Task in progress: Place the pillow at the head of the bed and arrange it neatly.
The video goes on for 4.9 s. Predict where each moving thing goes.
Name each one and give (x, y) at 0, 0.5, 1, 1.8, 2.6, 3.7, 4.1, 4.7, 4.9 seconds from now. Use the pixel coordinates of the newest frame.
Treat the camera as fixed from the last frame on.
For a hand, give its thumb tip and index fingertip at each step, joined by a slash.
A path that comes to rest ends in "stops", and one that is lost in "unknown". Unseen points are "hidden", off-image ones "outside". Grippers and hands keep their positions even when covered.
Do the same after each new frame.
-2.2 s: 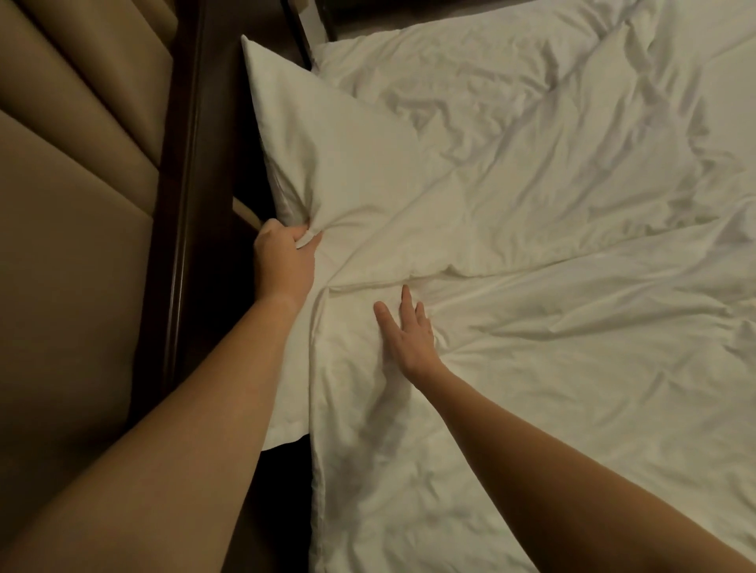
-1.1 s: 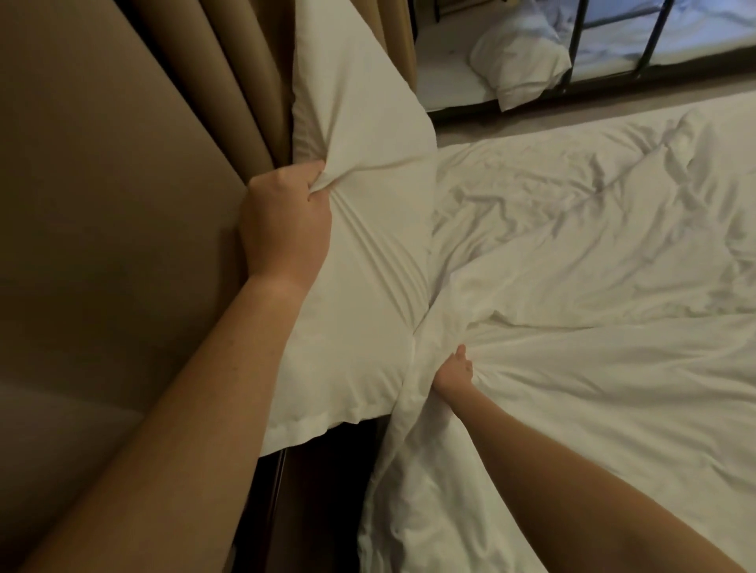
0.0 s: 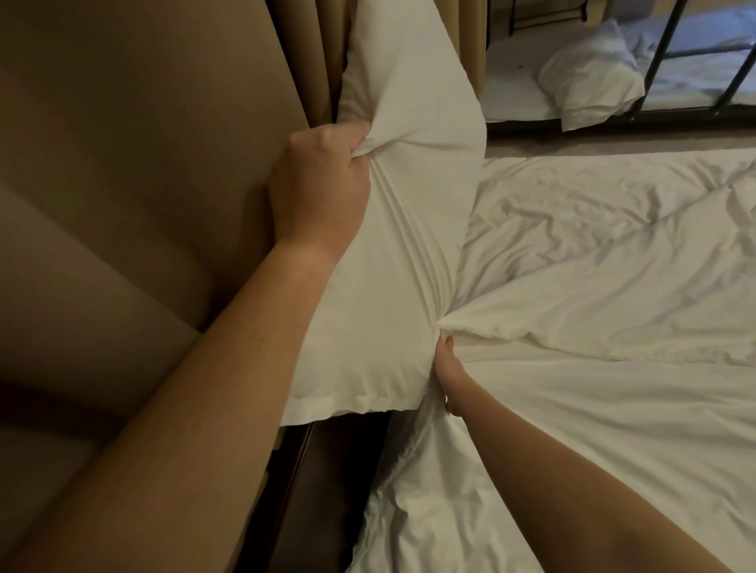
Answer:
white pillow: (392, 230) (370, 249) (422, 339) (588, 409) outside outside stops
white folded bed sheet: (602, 360) (591, 413) stops
left hand: (354, 150)/(352, 154) (284, 66)/(283, 82) (370, 233)/(378, 233) (618, 350)/(613, 352) outside outside (508, 539)/(496, 515) outside outside
right hand: (436, 321)/(453, 332) (425, 356)/(416, 349) (531, 315)/(552, 295) outside outside outside outside outside outside

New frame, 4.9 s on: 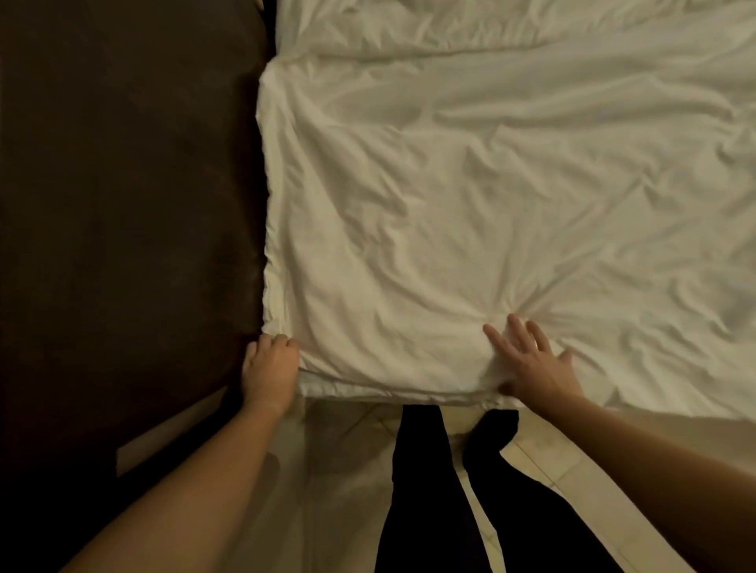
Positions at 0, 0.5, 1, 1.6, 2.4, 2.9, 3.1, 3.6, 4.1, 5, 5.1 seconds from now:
white folded bed sheet: (508, 154) (524, 124) (546, 97) stops
left hand: (282, 359)/(289, 358) (275, 404)/(277, 406) (348, 350)/(345, 328) (390, 363)/(383, 324) (604, 411)/(572, 346) outside outside outside outside outside outside
right hand: (500, 387)/(492, 322) (513, 390)/(490, 364) (532, 369)/(529, 334) (628, 395)/(633, 364) outside outside outside outside outside outside outside

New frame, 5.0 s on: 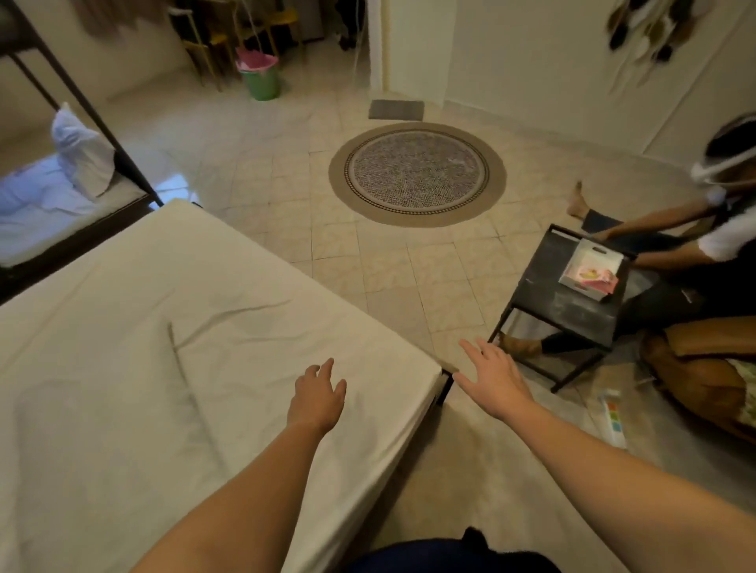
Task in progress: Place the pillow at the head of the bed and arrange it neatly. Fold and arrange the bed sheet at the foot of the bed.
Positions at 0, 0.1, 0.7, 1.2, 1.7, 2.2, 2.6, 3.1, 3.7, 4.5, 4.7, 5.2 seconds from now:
left hand: (341, 379)/(328, 359) (354, 365)/(340, 347) (383, 267)/(367, 260) (409, 231)/(390, 229) (377, 203)/(359, 204) (297, 156)/(282, 157) (256, 132)/(242, 134) (203, 108)/(190, 112) (113, 98)/(101, 103) (16, 119)/(1, 130) outside outside
right hand: (456, 370)/(465, 338) (464, 348)/(471, 316) (462, 245)/(461, 225) (463, 204)/(454, 189) (425, 176)/(416, 164) (346, 132)/(342, 122) (300, 111)/(295, 104) (241, 87)/(233, 80) (150, 76)/(142, 71) (28, 95)/(9, 94) outside outside

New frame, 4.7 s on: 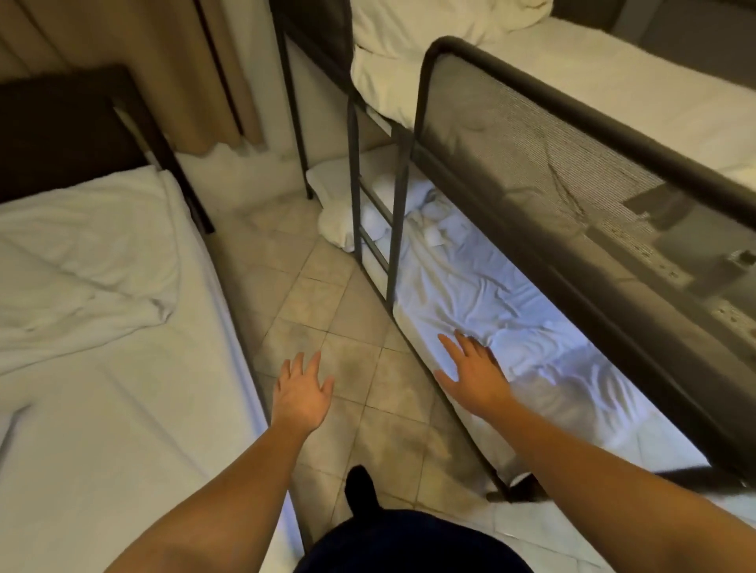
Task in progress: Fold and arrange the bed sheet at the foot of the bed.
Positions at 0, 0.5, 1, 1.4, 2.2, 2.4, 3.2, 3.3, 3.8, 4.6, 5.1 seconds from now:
white folded bed sheet: (80, 269) (80, 269) (80, 269) (80, 269) (80, 269) (80, 269) (80, 269) (80, 269) outside outside outside
left hand: (330, 372)/(315, 350) (238, 290)/(223, 281) (161, 252)/(141, 253) (117, 239)/(97, 245) (30, 244)/(13, 261) (30, 250)/(18, 271) (100, 284)/(97, 303) (103, 288)/(98, 301) (98, 278)/(96, 282) (129, 211)/(133, 207) (142, 211)/(148, 211)
right hand: (437, 369)/(444, 337) (325, 268)/(327, 242) (239, 204)/(230, 187) (173, 181)/(160, 167) (48, 188)/(27, 188) (21, 201)/outside outside outside outside (71, 129)/(70, 133) (120, 143)/(118, 148)

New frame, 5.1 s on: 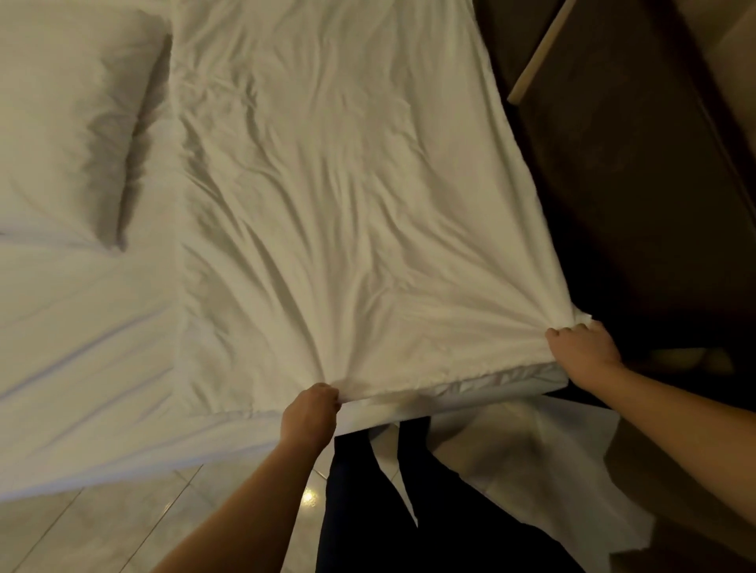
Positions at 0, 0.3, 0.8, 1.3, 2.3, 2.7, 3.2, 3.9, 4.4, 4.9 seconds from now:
white folded bed sheet: (360, 195) (357, 193) (346, 211) (331, 222) (344, 253) (355, 263) (358, 248) (358, 241) (346, 160) (354, 179)
left hand: (333, 400)/(336, 409) (308, 408)/(303, 395) (197, 417)/(185, 385) (166, 399)/(162, 415) (298, 435)/(289, 383) (283, 394)/(293, 377) (289, 356)/(292, 353) (274, 380)/(292, 361) (243, 376)/(271, 355) (232, 443)/(271, 395)
right hand: (568, 356)/(560, 344) (529, 359)/(516, 346) (376, 372)/(363, 334) (339, 375)/(335, 340) (432, 403)/(427, 348) (442, 385)/(432, 340) (459, 367)/(441, 338) (479, 352)/(446, 334) (507, 324)/(468, 311) (554, 371)/(512, 344)

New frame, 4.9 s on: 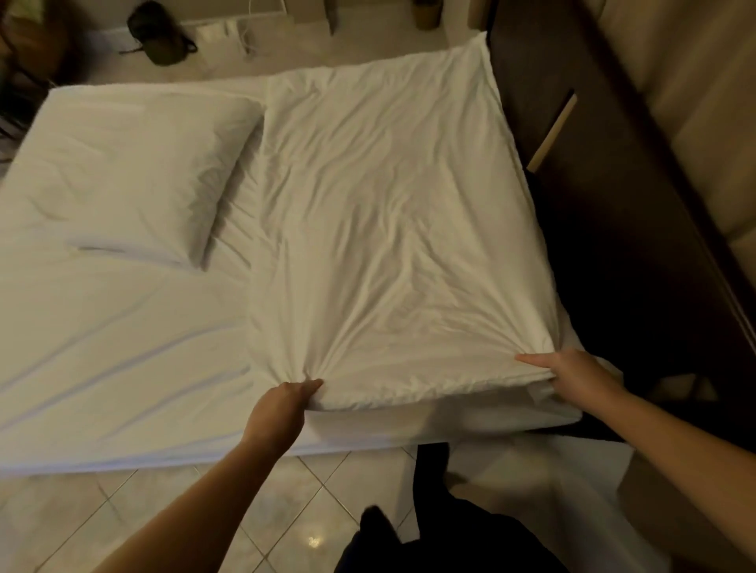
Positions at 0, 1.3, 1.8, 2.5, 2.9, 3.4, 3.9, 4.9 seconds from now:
white folded bed sheet: (396, 219) (373, 267) (384, 213) (383, 198) (383, 181) (374, 191) (374, 191) (377, 204)
left hand: (289, 406)/(319, 376) (231, 411)/(268, 398) (252, 313)/(277, 309) (276, 115)/(269, 108) (293, 116)/(283, 105) (314, 222)/(307, 206) (304, 289)/(299, 261) (243, 283)/(267, 263)
right hand: (553, 376)/(517, 351) (517, 375)/(491, 368) (482, 277)/(478, 277) (454, 95)/(455, 88) (423, 89)/(426, 68) (422, 180)/(424, 165) (449, 277)/(440, 245) (497, 250)/(473, 229)

